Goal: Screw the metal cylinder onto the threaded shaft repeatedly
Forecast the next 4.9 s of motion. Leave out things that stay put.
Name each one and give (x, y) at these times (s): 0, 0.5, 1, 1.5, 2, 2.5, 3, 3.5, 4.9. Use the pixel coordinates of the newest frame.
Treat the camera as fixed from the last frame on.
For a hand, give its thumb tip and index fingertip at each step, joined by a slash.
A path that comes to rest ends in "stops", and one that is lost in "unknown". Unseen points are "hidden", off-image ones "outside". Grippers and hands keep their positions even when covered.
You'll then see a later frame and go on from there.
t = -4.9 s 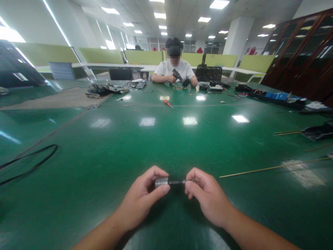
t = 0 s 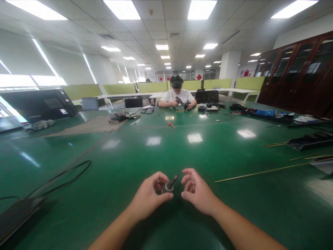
metal cylinder with threaded shaft: (169, 186) (176, 185) (177, 186) (177, 185) (177, 187) (177, 188) (177, 186) stops
left hand: (172, 195)/(168, 186) (177, 190)/(178, 185) (177, 190)/(177, 185) (177, 189)/(177, 185) (177, 190)/(177, 186) (177, 191)/(177, 186) (176, 190)/(176, 186) stops
right hand: (183, 196)/(182, 176) (183, 198)/(180, 186) (180, 195)/(178, 189) (179, 190)/(177, 190) (179, 192)/(178, 192) (179, 192)/(179, 193) (179, 192)/(179, 193) (179, 190)/(180, 193) (181, 188)/(181, 190)

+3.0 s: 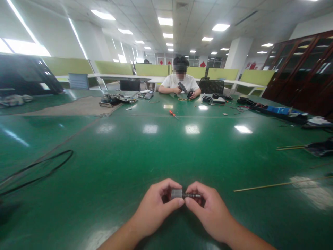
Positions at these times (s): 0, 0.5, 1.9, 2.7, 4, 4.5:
metal cylinder with threaded shaft: (183, 194) (182, 194) (181, 192) (180, 191) (178, 188) (177, 187)
left hand: (184, 201)/(182, 193) (184, 201)/(181, 192) (182, 199)/(179, 191) (181, 195)/(178, 189) (178, 190)/(176, 187) (178, 189)/(176, 186)
right hand: (186, 201)/(186, 203) (186, 200)/(187, 203) (188, 197)/(188, 199) (188, 195)/(189, 198) (190, 191)/(192, 196) (191, 190)/(192, 194)

